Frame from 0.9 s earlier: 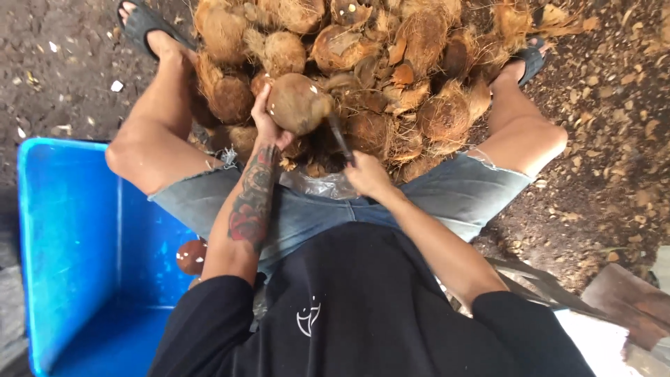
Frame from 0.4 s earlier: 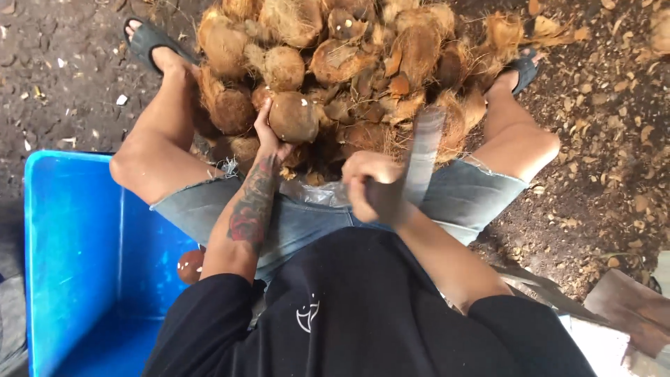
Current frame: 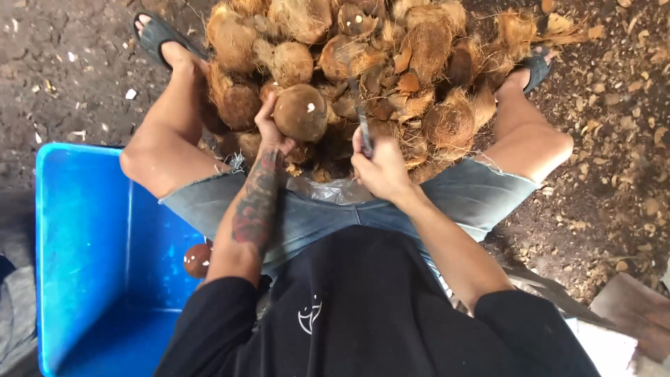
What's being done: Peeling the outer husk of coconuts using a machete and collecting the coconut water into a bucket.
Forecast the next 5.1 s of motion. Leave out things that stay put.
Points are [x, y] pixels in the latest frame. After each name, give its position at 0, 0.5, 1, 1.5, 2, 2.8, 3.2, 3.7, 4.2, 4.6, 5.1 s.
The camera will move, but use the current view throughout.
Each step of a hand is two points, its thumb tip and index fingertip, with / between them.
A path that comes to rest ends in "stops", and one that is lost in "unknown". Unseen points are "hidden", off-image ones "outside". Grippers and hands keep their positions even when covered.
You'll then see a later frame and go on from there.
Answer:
machete with dark handle: [362, 120] [359, 132] [358, 131] [421, 102] [350, 130] [338, 132] [330, 146] [362, 136] [345, 134] [344, 113] [359, 108]
left hand: [272, 93]/[297, 90] [272, 92]/[300, 83] [297, 98]/[311, 97] [265, 93]/[290, 86] [284, 93]/[308, 89] [283, 87]/[303, 90] [287, 87]/[305, 87] [288, 92]/[301, 94] [277, 84]/[299, 86] [284, 82]/[302, 88] [277, 78]/[298, 79]
right hand: [357, 159]/[357, 158] [356, 164]/[359, 177] [371, 168]/[371, 169] [357, 187]/[368, 174] [355, 171]/[357, 172] [348, 172]/[348, 160] [350, 192]/[349, 164] [353, 175]/[353, 165] [347, 176]/[347, 160] [353, 161]/[355, 143] [358, 159]/[361, 149]

